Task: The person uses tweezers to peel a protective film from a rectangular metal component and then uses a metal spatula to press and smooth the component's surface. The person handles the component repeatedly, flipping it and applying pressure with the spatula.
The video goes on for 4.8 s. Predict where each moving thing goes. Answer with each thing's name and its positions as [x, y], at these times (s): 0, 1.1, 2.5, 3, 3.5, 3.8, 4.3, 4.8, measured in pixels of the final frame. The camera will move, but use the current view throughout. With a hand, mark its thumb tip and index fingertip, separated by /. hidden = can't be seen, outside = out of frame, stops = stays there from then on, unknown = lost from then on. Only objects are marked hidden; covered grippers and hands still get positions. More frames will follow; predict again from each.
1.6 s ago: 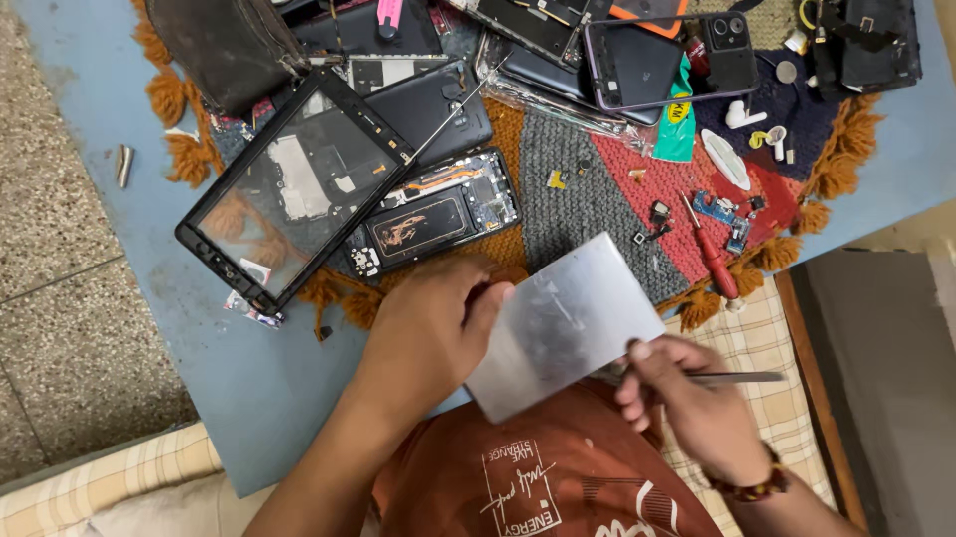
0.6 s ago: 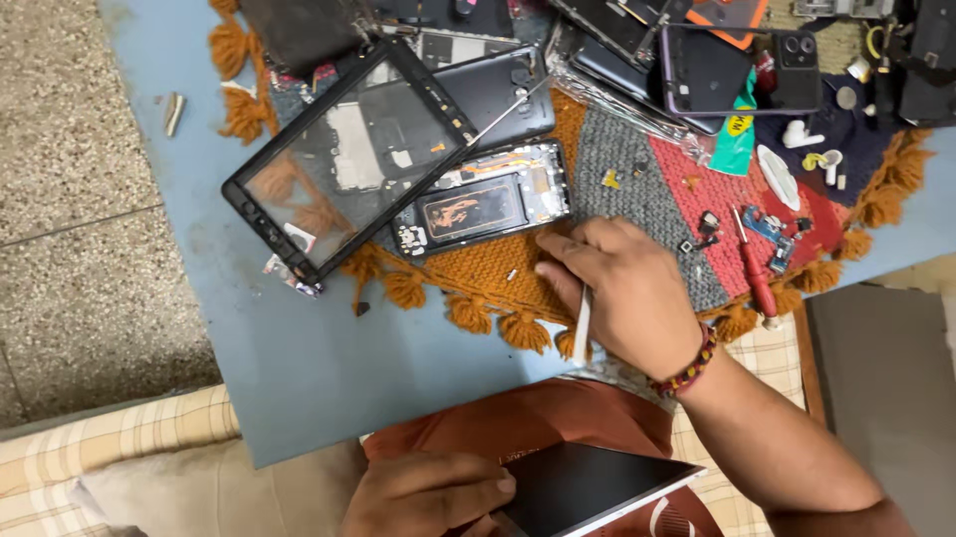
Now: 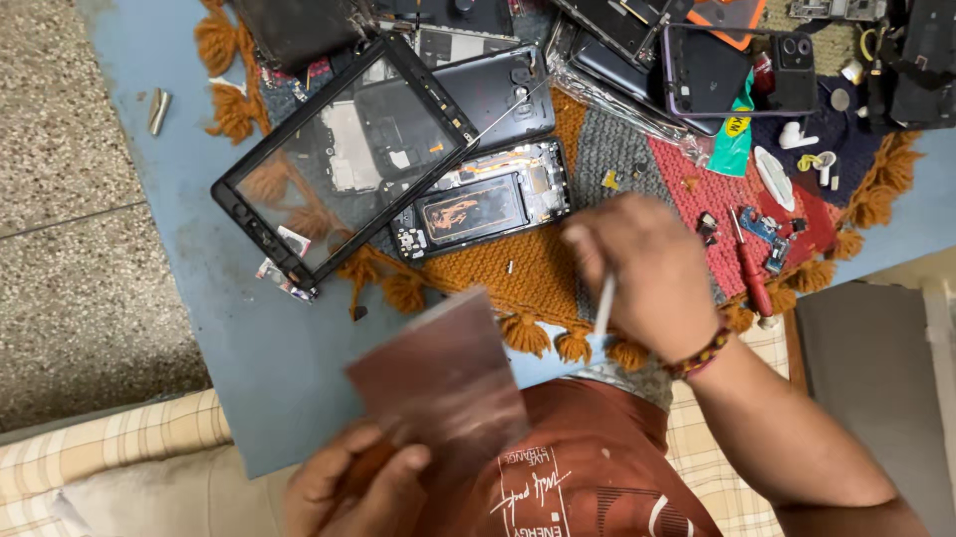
silver-backed LCD panel with orange ribbon cable: [441, 391] [611, 257] [687, 332] [594, 297] [576, 297] [578, 276] [585, 256] [578, 265]
metal tweezers: [606, 295] [767, 346] [813, 400] [782, 312] [847, 295] [823, 292] [710, 232] [707, 239]
left hand: [410, 459]/[386, 429] [579, 292]/[559, 203] [646, 328]/[690, 238] [553, 279]/[551, 229] [546, 281]/[543, 242] [539, 250]/[573, 197] [570, 330]/[566, 257] [551, 352]/[547, 225]
right hand: [572, 232]/[575, 224] [745, 309]/[724, 299] [744, 363]/[747, 338] [699, 252]/[682, 241] [867, 251]/[767, 254] [837, 264]/[726, 270] [696, 257]/[725, 232] [580, 347]/[617, 242]

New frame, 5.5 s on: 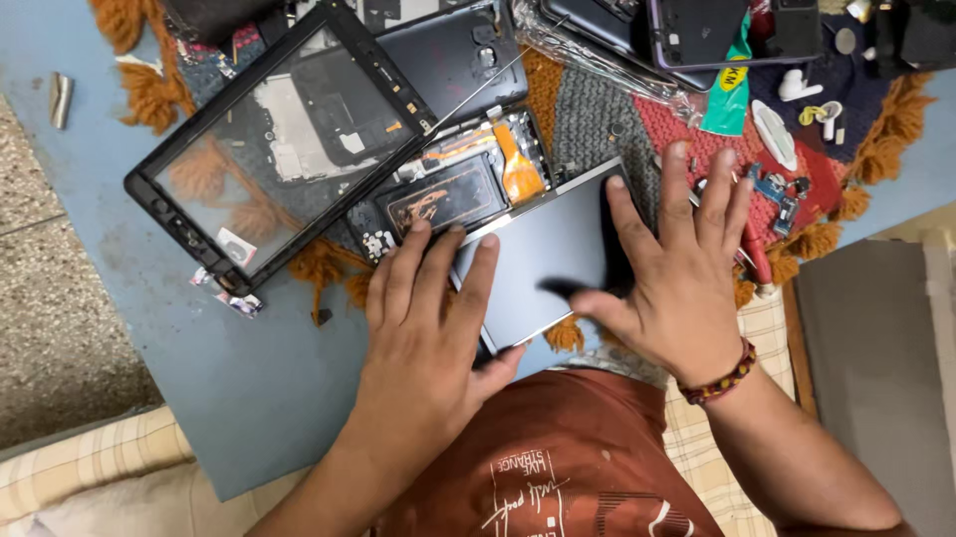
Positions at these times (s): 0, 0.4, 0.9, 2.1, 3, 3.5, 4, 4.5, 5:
silver-backed LCD panel with orange ribbon cable: [541, 258] [607, 273] [530, 240] [447, 271] [443, 271] stops
metal tweezers: [702, 209] [702, 209] [702, 209] [702, 209] [702, 209] [702, 209] [702, 209] [700, 199] [839, 248]
purple phone frame: [735, 24] [735, 24] [735, 24] [735, 24] outside [800, 8] stops
left hand: [523, 351]/[487, 243] [586, 404]/[537, 270] [463, 337]/[443, 312] [561, 358]/[548, 284] [565, 348]/[544, 272] [570, 349]/[549, 273] [593, 365]/[583, 263] [585, 354]/[583, 261] [575, 329]/[593, 261]
right hand: [573, 309]/[610, 189] [636, 306]/[624, 301] [617, 361]/[654, 280] [573, 297]/[561, 271] [794, 76]/[796, 51] [580, 318]/[588, 260] [597, 313]/[618, 250] [684, 234]/[713, 202] [840, 251]/[848, 239]

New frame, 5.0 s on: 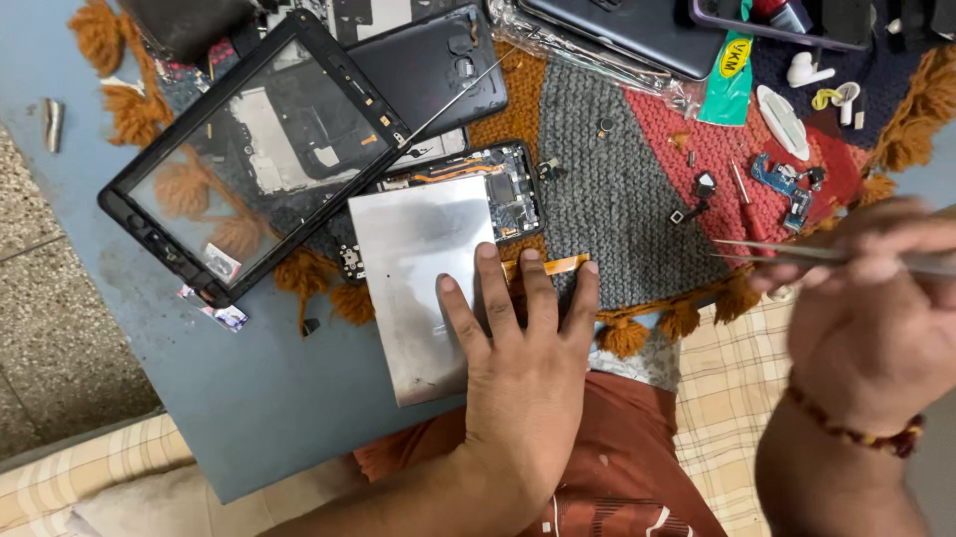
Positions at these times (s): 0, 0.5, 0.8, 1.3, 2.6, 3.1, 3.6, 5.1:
silver-backed LCD panel with orange ribbon cable: [429, 288] [428, 289] [426, 287] [438, 288] [420, 303] [409, 306] [406, 314] [369, 351]
metal tweezers: [836, 258] [664, 336] [663, 335] [693, 333] hidden [430, 164] hidden [705, 140]
black-framed tablet touchscreen glass: [252, 158] [252, 158] [252, 158] [252, 158] [236, 165] [304, 151] [692, 148] [609, 250]
left hand: [565, 340]/[584, 269] [570, 339]/[581, 267] [570, 338]/[582, 266] [593, 350]/[578, 257] [516, 331]/[532, 280] [499, 332]/[469, 271] [458, 306]/[365, 231] [439, 407]/[358, 300]
right hand: [842, 260]/[852, 247] [617, 305]/[645, 312] [616, 302]/[642, 312] [646, 288]/[659, 281] [407, 176]/[366, 150] [449, 109]/[442, 79] [872, 114]/[857, 101] [680, 159]/[664, 130]

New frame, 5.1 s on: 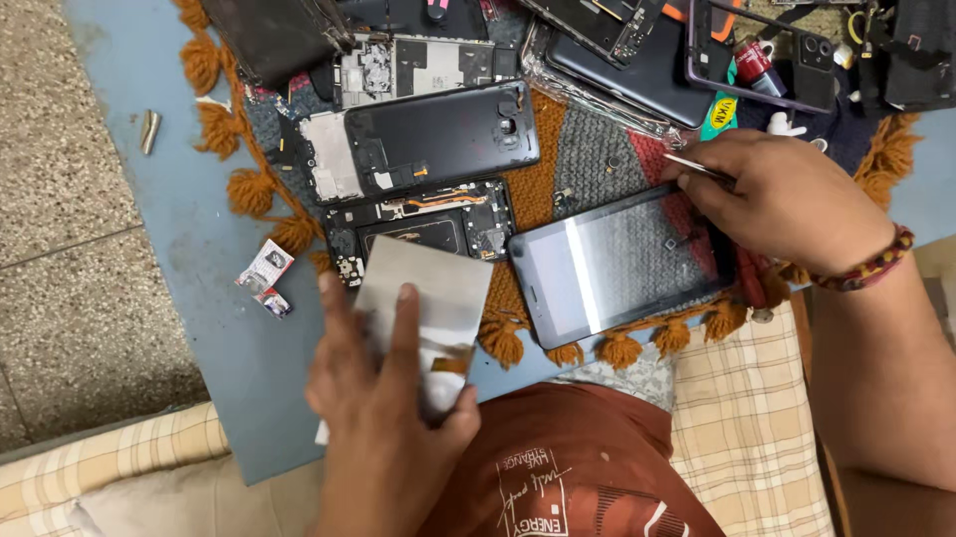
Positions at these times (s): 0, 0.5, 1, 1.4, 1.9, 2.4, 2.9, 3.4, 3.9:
silver-backed LCD panel with orange ribbon cable: [411, 340] [335, 345] [344, 351] [358, 354] [368, 333] [439, 312] [488, 289] [480, 285] [480, 281]
metal tweezers: [710, 172] [510, 243] [467, 222] [460, 181] [584, 235] [608, 259] [596, 322] [583, 386] [606, 331]
black-framed tablet touchscreen glass: [623, 264] [623, 263] [623, 263] [623, 263] [582, 239] [567, 279] [576, 267] stops
opened black phone chassis with copper markings: [421, 228] [426, 233] [410, 225] [395, 187] [413, 192] stops
dark blue phone back cover: [442, 137] [442, 137] [428, 138] [424, 88] [440, 99] stops
phone midframe with white metal plate: [350, 152] [350, 152] [338, 140] [326, 95] [335, 105] stops
left hand: [467, 399]/[409, 291] [407, 407]/[300, 320] [413, 411]/[322, 326] [422, 412]/[340, 332] [433, 407]/[354, 322] [495, 381]/[453, 293] [540, 342]/[540, 282] [539, 343]/[543, 274] [559, 332]/[580, 292]
right hand: [687, 188]/[672, 163] [491, 287]/[491, 209] [459, 254]/[449, 192] [450, 207]/[460, 154] [581, 316]/[570, 176] [584, 310]/[586, 214] [646, 313]/[652, 283] [574, 364]/[560, 323] [602, 323]/[594, 288]

